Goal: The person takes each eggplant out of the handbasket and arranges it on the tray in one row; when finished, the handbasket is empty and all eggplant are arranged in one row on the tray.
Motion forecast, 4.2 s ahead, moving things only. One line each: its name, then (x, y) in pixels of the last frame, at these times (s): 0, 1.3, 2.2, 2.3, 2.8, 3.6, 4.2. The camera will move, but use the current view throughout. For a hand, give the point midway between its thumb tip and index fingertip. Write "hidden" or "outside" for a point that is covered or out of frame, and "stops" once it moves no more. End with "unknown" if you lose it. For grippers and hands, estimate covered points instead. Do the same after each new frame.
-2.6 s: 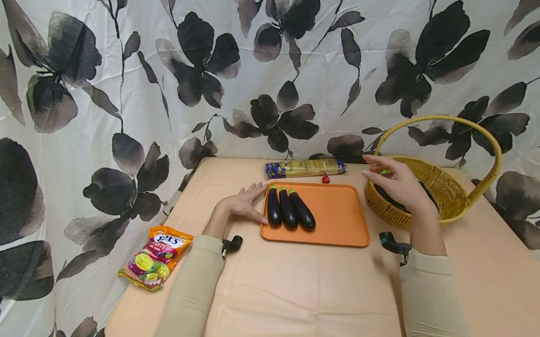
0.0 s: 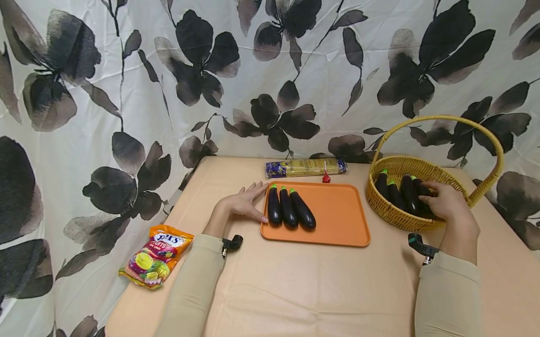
dark eggplant with green stem: (424, 198) (419, 181) (412, 173) (412, 171) (401, 174) (371, 175) (345, 185)
right hand: (424, 191) (418, 178) (417, 175) (417, 175) (407, 177) (373, 177) (344, 188)

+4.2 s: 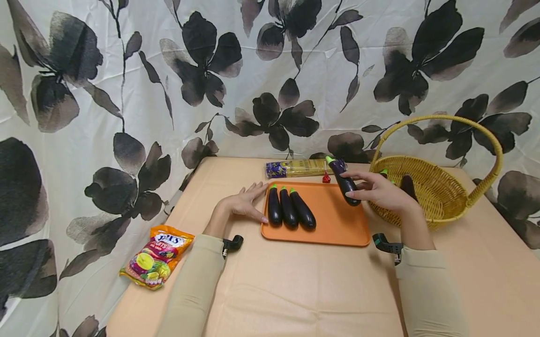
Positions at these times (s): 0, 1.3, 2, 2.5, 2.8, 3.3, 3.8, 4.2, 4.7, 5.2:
dark eggplant with green stem: (344, 182) (321, 207) (317, 211) stops
right hand: (343, 186) (316, 210) (312, 212) (313, 207) (321, 194) (351, 175) (378, 169) (396, 166) (404, 166) (408, 173)

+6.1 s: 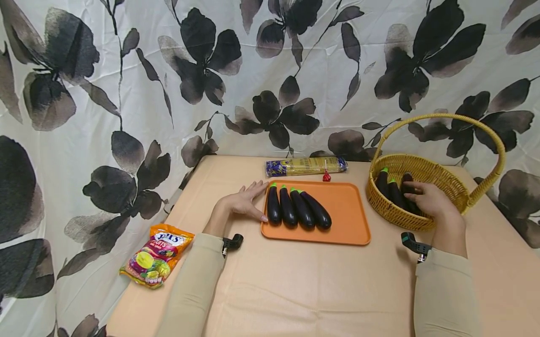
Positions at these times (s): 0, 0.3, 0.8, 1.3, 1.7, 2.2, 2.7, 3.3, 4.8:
long dark eggplant with grey stem: (409, 194) (407, 193) (407, 193) (409, 186) (413, 173) (412, 174) (395, 175) (371, 180) (339, 198)
right hand: (408, 189) (407, 189) (407, 188) (410, 179) (420, 168) (421, 170) (401, 174) (371, 181) (333, 199)

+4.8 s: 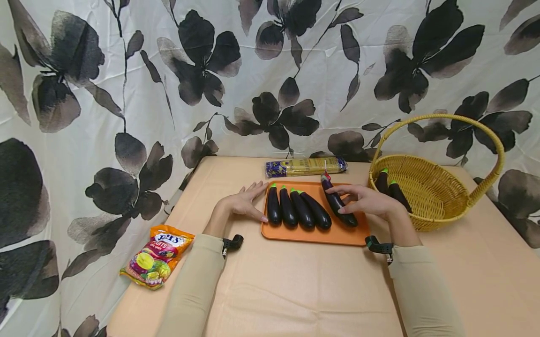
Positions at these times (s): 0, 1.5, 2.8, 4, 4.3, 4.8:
right hand: (332, 202) (330, 207) (375, 171) (400, 183) (399, 187) (398, 191)

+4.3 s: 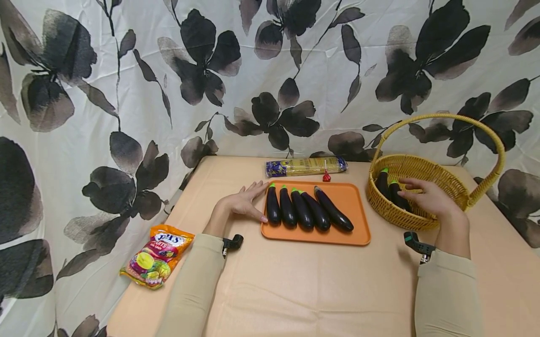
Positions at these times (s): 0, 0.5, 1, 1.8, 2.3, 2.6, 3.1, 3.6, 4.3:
dark eggplant with green stem: (398, 197) (399, 195) (399, 192) (407, 182) (406, 175) (402, 174) (388, 179) (372, 185) (352, 197)
right hand: (400, 186) (398, 190) (401, 190) (406, 175) (407, 168) (404, 171) (391, 178) (371, 183) (345, 195)

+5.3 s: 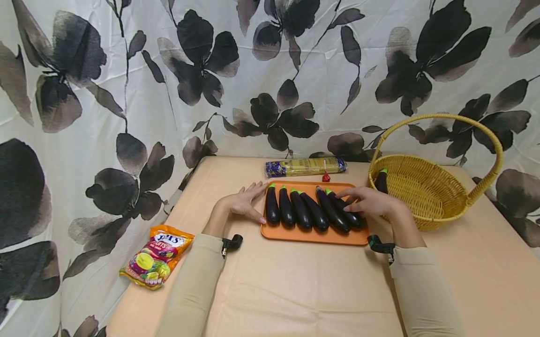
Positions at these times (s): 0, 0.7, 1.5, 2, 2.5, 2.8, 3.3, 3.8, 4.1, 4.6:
right hand: (340, 205) (338, 206) (343, 189) (367, 160) (385, 161) (389, 164) (381, 179) (381, 181) (382, 180) (382, 175)

